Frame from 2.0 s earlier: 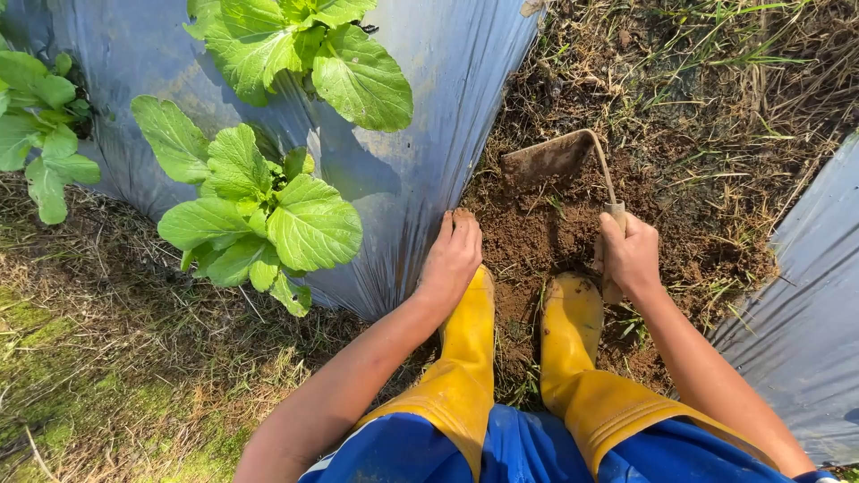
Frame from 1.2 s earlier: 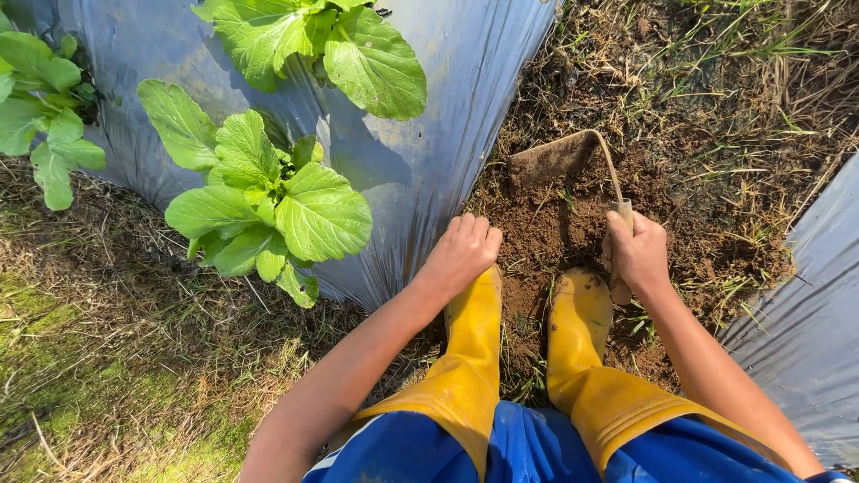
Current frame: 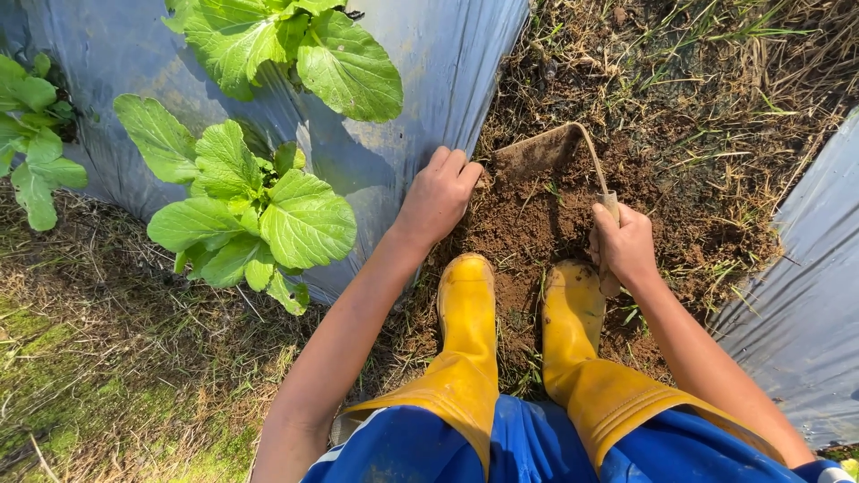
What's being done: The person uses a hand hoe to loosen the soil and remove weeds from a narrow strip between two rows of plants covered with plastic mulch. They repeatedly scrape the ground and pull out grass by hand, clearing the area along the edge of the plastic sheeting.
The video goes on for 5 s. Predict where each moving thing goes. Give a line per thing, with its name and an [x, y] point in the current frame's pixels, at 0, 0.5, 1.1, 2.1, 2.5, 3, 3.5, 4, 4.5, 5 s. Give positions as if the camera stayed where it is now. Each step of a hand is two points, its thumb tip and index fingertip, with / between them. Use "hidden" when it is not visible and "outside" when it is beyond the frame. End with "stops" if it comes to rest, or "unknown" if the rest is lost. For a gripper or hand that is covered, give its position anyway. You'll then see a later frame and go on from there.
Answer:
hand hoe with wooden handle: [596, 161] [596, 162] [597, 164] [597, 164] [596, 164] [605, 162] [646, 140] [679, 238] [723, 186] [728, 197]
left hand: [469, 172]/[467, 180] [484, 146]/[486, 137] [470, 166]/[463, 178] [475, 211]/[472, 208] [477, 224]/[471, 224] [506, 259]/[522, 254] [527, 225]/[539, 204] [516, 254]/[520, 232] [535, 233]/[563, 213] [529, 235]/[542, 221]
right hand: [594, 206]/[595, 238] [594, 206]/[596, 240] [595, 207]/[596, 237] [594, 207]/[596, 236] [594, 208]/[596, 239] [603, 206]/[597, 236] [635, 180]/[624, 212] [669, 272]/[656, 311] [699, 223]/[676, 252] [706, 234]/[682, 266]

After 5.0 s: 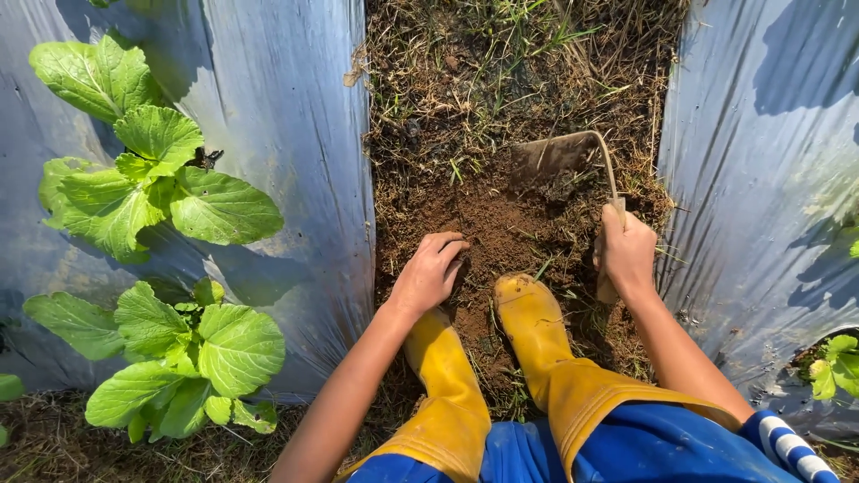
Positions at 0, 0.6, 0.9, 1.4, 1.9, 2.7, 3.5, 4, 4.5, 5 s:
hand hoe with wooden handle: [609, 169] [665, 147] [644, 213] [653, 238] [654, 248] [654, 271] [656, 247] [653, 249] [655, 253] [636, 240]
left hand: [460, 264]/[467, 247] [478, 267]/[485, 251] [524, 232]/[543, 220] [561, 222]/[577, 212] [585, 268]/[629, 247] [586, 272]/[614, 262] [566, 300]/[599, 292] [567, 292]/[602, 297] [564, 295]/[598, 301] [551, 295]/[590, 298]
right hand: [606, 207]/[601, 242] [647, 183]/[624, 212] [635, 252]/[629, 281] [642, 276]/[625, 299] [639, 278]/[613, 309] [638, 303]/[616, 334] [646, 283]/[627, 311] [641, 285]/[624, 311] [641, 285]/[627, 314] [625, 272]/[611, 301]

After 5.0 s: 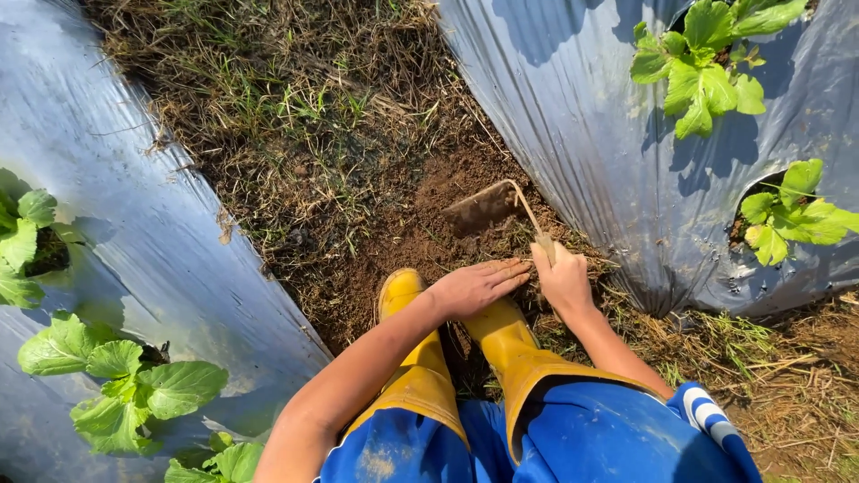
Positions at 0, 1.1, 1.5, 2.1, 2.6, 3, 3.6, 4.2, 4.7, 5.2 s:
hand hoe with wooden handle: [529, 211] [544, 212] [547, 227] [539, 218] [593, 285] [558, 212] [551, 217] [519, 185] [521, 176] [548, 241]
left hand: [490, 293]/[526, 278] [513, 297]/[519, 276] [510, 303]/[521, 284] [503, 302]/[518, 284] [520, 313]/[541, 303] [519, 310]/[547, 303] [511, 305]/[539, 302] [510, 303]/[535, 306] [506, 302]/[536, 306] [508, 296]/[523, 276]
right hand: [533, 244]/[540, 273] [551, 248]/[554, 279] [551, 264]/[556, 296] [544, 256]/[547, 290] [593, 324]/[587, 358] [565, 251]/[561, 282] [555, 254]/[556, 283] [527, 218]/[532, 249] [527, 219]/[535, 253] [550, 277]/[553, 311]

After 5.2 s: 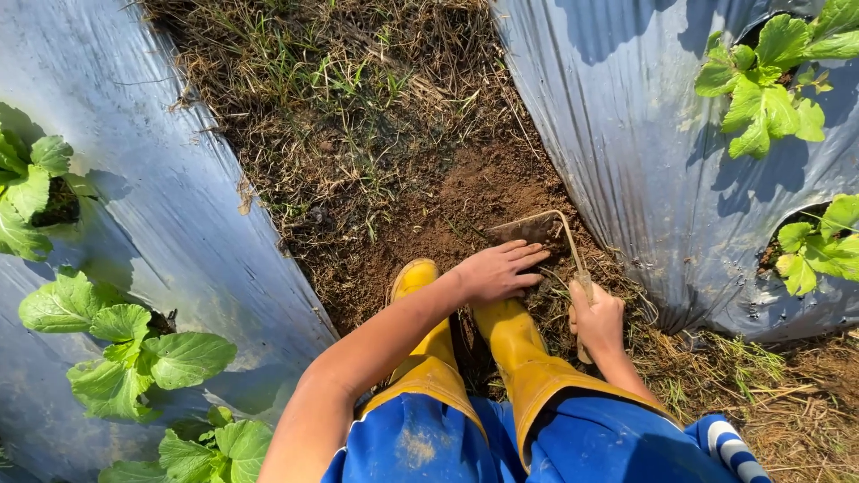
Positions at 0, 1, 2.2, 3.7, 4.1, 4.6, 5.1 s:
hand hoe with wooden handle: [573, 244] [565, 237] [573, 193] [584, 205] [564, 181] [529, 138] [451, 20]
left hand: [525, 297]/[542, 278] [507, 268]/[524, 264] [504, 275]/[518, 272] [489, 257]/[508, 243] [448, 209]/[453, 193] [376, 179]/[365, 153] [368, 182]/[370, 196]
right hand: [573, 281]/[573, 315] [565, 274]/[566, 307] [577, 233]/[581, 263] [579, 246]/[567, 270] [558, 217]/[561, 238] [522, 193]/[540, 205] [467, 71]/[482, 90]

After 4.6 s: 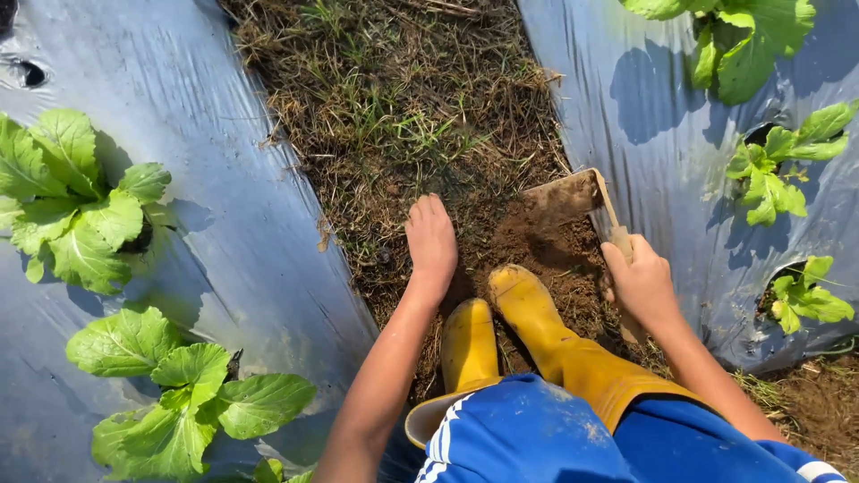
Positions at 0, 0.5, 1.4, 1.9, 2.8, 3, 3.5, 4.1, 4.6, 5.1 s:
hand hoe with wooden handle: [608, 201] [565, 104] [491, 180] [474, 192] [506, 136] [476, 175] [474, 175] [493, 155] [470, 210] [489, 198]
left hand: [438, 224]/[429, 200] [431, 227]/[427, 241] [445, 257]/[442, 270] [449, 254]/[443, 268] [441, 261]/[437, 274] [437, 261]/[434, 275] [435, 258]/[431, 273] [433, 262]/[431, 276] [438, 248]/[427, 222] [444, 261]/[451, 229]
right hand: [604, 246]/[613, 257] [573, 145]/[585, 161] [499, 217]/[499, 235] [479, 232]/[480, 249] [497, 171]/[490, 199] [483, 204]/[484, 228] [488, 196]/[480, 228] [500, 182]/[491, 207] [488, 242]/[484, 263] [505, 229]/[499, 254]

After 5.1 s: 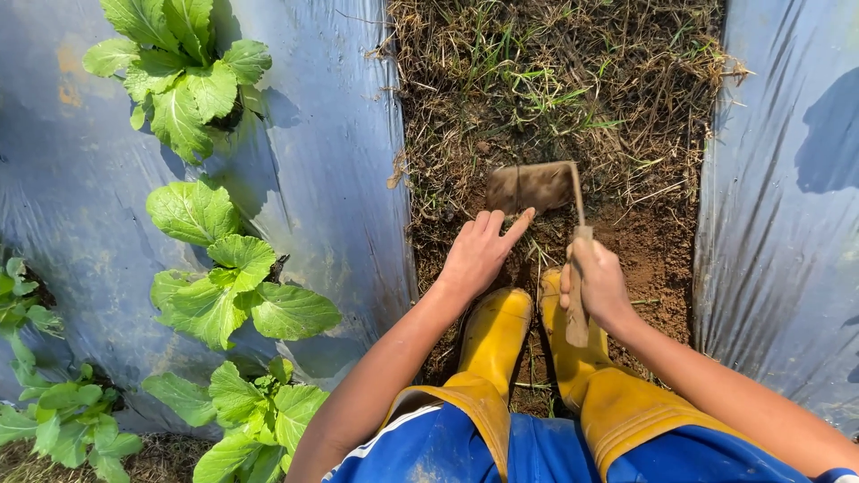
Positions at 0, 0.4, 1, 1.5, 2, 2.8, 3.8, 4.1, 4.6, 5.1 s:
hand hoe with wooden handle: [578, 199] [607, 170] [582, 209] [569, 216] [637, 165] [524, 189] [499, 157] [543, 126] [545, 116] [516, 125]
left hand: [502, 245]/[522, 216] [507, 260]/[506, 262] [500, 267]/[499, 268] [496, 263]/[506, 254] [500, 261]/[510, 249] [497, 275]/[503, 269] [500, 282]/[499, 283] [504, 283]/[500, 283] [515, 281]/[504, 281] [519, 271]/[510, 273]
right hand: [581, 239]/[563, 262] [603, 206]/[584, 228] [590, 246]/[570, 269] [580, 253]/[570, 275] [630, 209]/[606, 227] [535, 225]/[525, 252] [501, 198]/[515, 229] [541, 170]/[545, 202] [537, 161]/[548, 194] [523, 172]/[546, 196]

